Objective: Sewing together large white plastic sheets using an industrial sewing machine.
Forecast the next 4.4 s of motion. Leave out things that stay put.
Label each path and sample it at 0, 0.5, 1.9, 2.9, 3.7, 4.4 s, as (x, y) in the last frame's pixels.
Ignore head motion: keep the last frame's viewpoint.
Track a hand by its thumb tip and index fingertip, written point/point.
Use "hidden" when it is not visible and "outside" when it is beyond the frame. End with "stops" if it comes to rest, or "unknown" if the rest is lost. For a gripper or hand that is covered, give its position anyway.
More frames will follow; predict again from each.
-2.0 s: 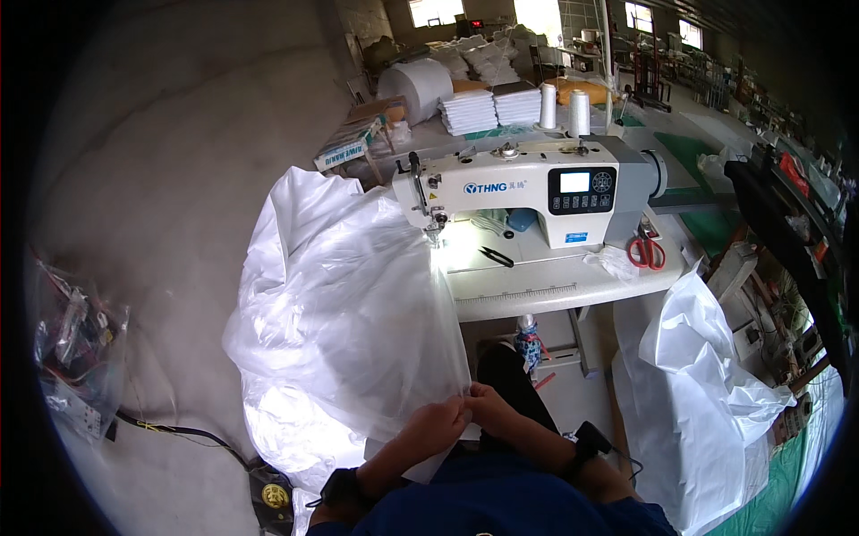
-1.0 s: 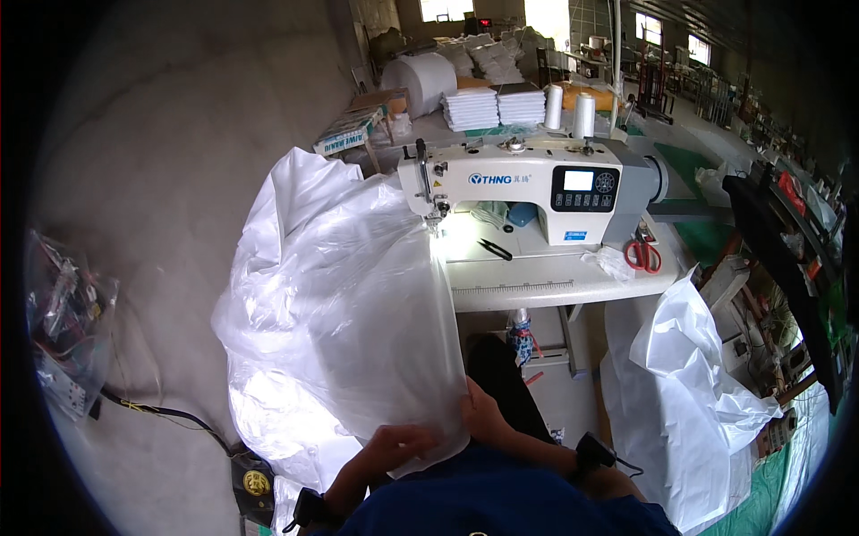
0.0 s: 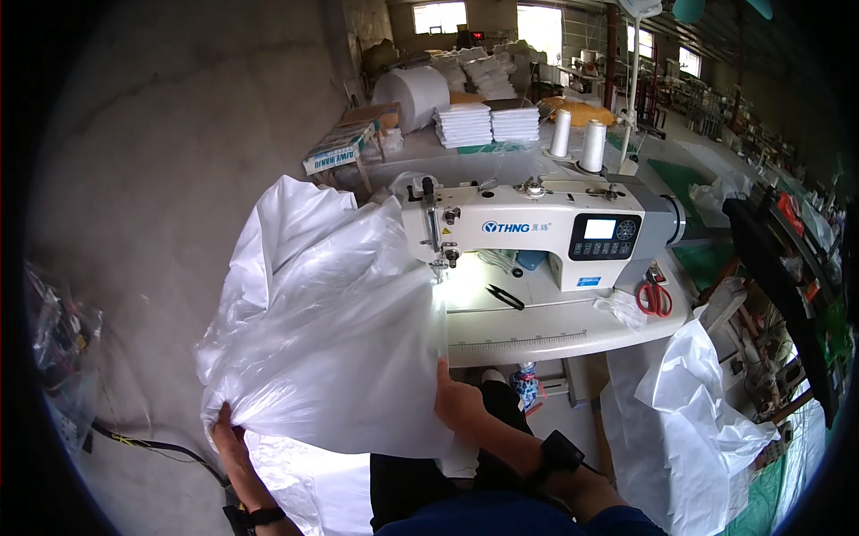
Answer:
large white plastic sheet with translucent liner: (322, 328) (322, 315) (323, 321) (316, 302) stops
left hand: (226, 405)/(222, 397) (233, 362)/(233, 364) (446, 354)/(438, 355) (424, 321)/(417, 293) (423, 324)/(417, 320) (344, 352)/(332, 328)
right hand: (442, 396)/(446, 361) (438, 340)/(441, 321) (452, 351)/(451, 359) (442, 340)/(450, 316) (440, 315)/(440, 319) (468, 337)/(475, 344)

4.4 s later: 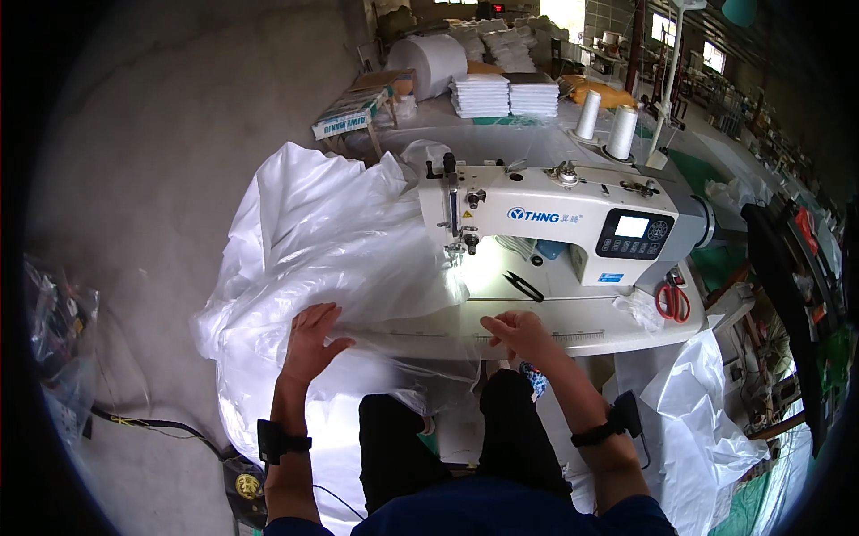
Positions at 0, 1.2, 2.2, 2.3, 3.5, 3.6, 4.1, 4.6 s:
left hand: (347, 338)/(335, 310) (330, 331)/(334, 317) (437, 283)/(436, 282) (438, 281)/(437, 280) (449, 307)/(461, 292) (450, 305)/(460, 291) (418, 309)/(416, 284) (432, 287)/(436, 268)
right hand: (481, 328)/(487, 334) (470, 310)/(472, 295) (460, 297)/(458, 295) (459, 298)/(458, 296) (462, 298)/(468, 293) (463, 302)/(467, 295) (459, 314)/(462, 306) (465, 297)/(468, 297)

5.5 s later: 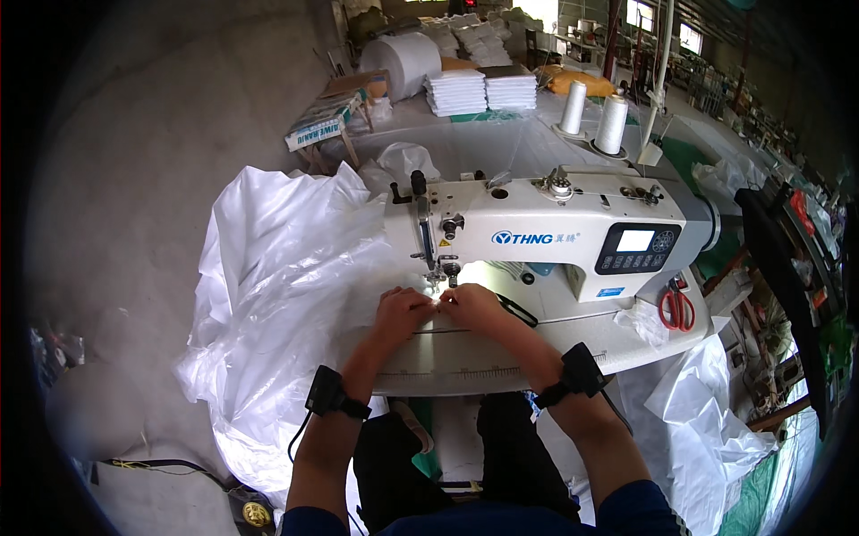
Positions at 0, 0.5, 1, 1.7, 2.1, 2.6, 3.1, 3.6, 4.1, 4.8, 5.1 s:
large white plastic sheet with translucent liner: (289, 306) (290, 306) (284, 308) (282, 312) (286, 309) (270, 310) (268, 374) (295, 386) (283, 373) (274, 405) (280, 384)
left hand: (433, 309)/(431, 304) (434, 304)/(433, 297) (431, 299)/(426, 298) (422, 317)/(434, 300) (422, 306)/(434, 291) (336, 318)/(332, 303) (428, 414)/(415, 399) (245, 430)/(265, 422) (148, 398)/(155, 379) (296, 425)/(285, 399) (317, 340)/(304, 319)
right hand: (445, 308)/(443, 300) (444, 298)/(452, 309) (442, 298)/(449, 306) (456, 310)/(450, 301) (459, 310)/(448, 301) (466, 345)/(455, 341) (358, 443)/(345, 424) (565, 411)/(553, 397) (459, 442)/(443, 436) (370, 499)/(381, 493) (405, 459)/(396, 455)

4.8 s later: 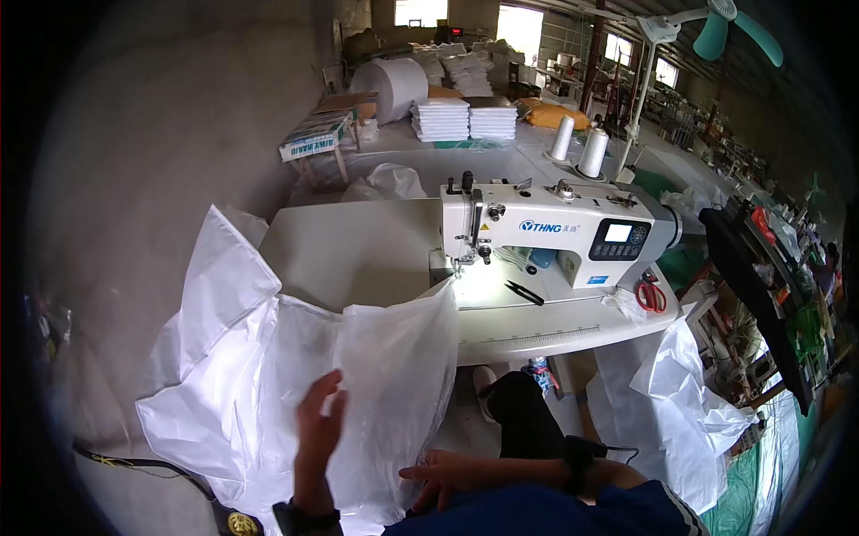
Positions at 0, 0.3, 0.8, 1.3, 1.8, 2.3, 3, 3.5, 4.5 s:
large white plastic sheet with translucent liner: (302, 382) (299, 368) (294, 371) (292, 374) (292, 371) (329, 370) (331, 390) (334, 393) (333, 380)
left hand: (331, 398)/(320, 373) (342, 323)/(326, 304) (327, 326)/(322, 307) (366, 401)/(359, 374) (340, 369)/(343, 349) (337, 332)/(321, 310) (359, 329)/(345, 319) (458, 399)/(457, 401) (464, 359)/(460, 358)
right hand: (408, 470)/(410, 470) (437, 429)/(421, 432) (359, 472)/(344, 468) (422, 373)/(406, 369) (365, 380)/(361, 395) (484, 415)/(473, 417) (474, 408)/(462, 408) (464, 386)/(455, 382) (471, 349)/(477, 336)

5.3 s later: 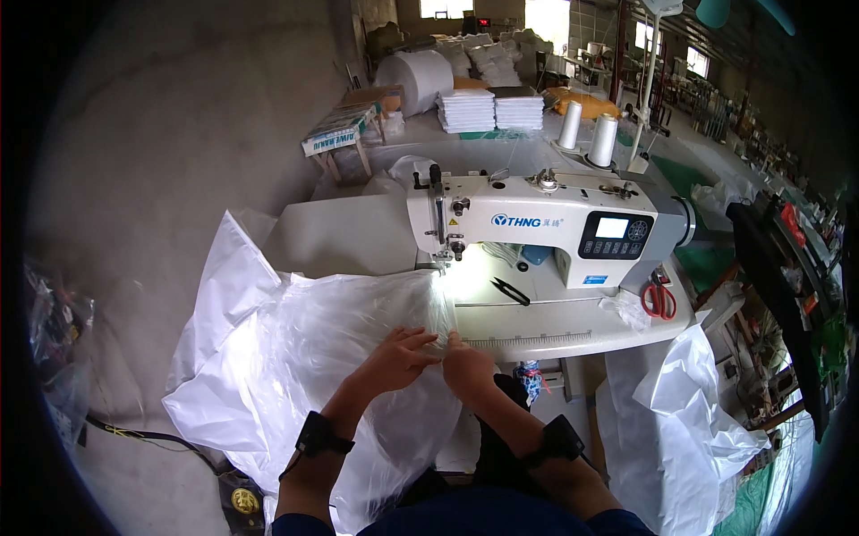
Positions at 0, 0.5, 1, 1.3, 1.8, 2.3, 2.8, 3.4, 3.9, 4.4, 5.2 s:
large white plastic sheet with translucent liner: (311, 362) (307, 353) (314, 349) (313, 353) (310, 365) (334, 367) (392, 333) (328, 393) (300, 369) (298, 363) (305, 364)
left hand: (424, 363)/(438, 348) (346, 313)/(332, 294) (350, 285)/(336, 269) (348, 286)/(335, 269) (431, 428)/(422, 400) (382, 393)/(380, 391) (446, 456)/(422, 444) (449, 502)/(439, 486) (333, 485)/(318, 469) (245, 489)/(245, 471) (340, 479)/(345, 476)
right hand: (453, 356)/(457, 331) (436, 321)/(440, 309) (429, 388)/(444, 377) (408, 475)/(401, 461) (439, 453)/(429, 454) (434, 450)/(431, 452) (423, 422)/(407, 437) (464, 454)/(463, 424) (436, 413)/(429, 390) (439, 361)/(439, 335) (433, 353)/(439, 327)

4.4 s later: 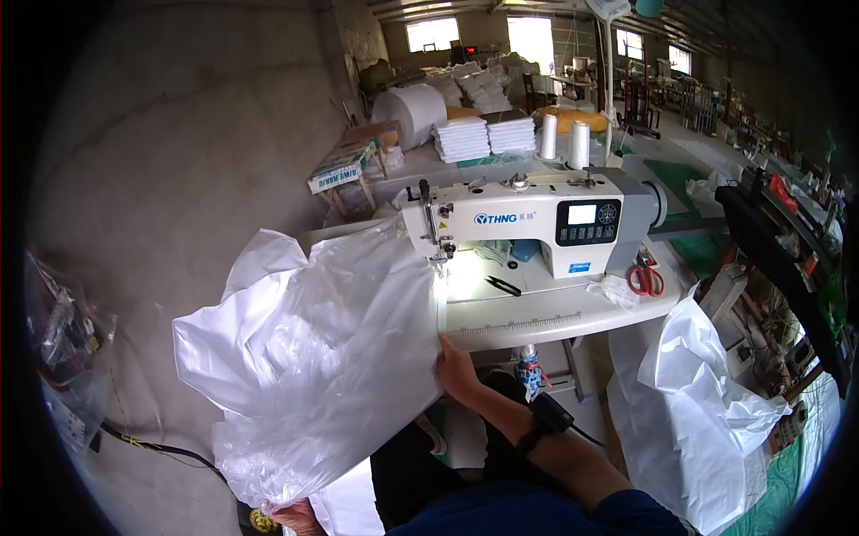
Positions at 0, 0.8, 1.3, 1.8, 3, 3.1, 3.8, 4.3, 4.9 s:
large white plastic sheet with translucent liner: (315, 359) (322, 361) (323, 352) (338, 347) (319, 338) (320, 339) (320, 339) (303, 328) (302, 327)
black thread snips: (503, 285) (503, 285) (503, 285) (503, 285) (503, 285) (503, 285) (495, 286) (487, 285) (417, 282)
left hand: (262, 484)/(262, 467) (354, 469)/(359, 467) (342, 339)/(329, 325) (358, 331)/(360, 322) (456, 339)/(450, 324) (456, 337)/(450, 323) (440, 328)/(436, 313) (417, 293)/(419, 283) (391, 292)/(390, 288)
right hand: (443, 354)/(442, 332) (438, 348)/(442, 326) (405, 425)/(406, 424) (460, 429)/(451, 429) (445, 413)/(443, 391) (445, 413)/(444, 391) (498, 308)/(501, 292) (493, 298)/(498, 295) (428, 296)/(429, 289)

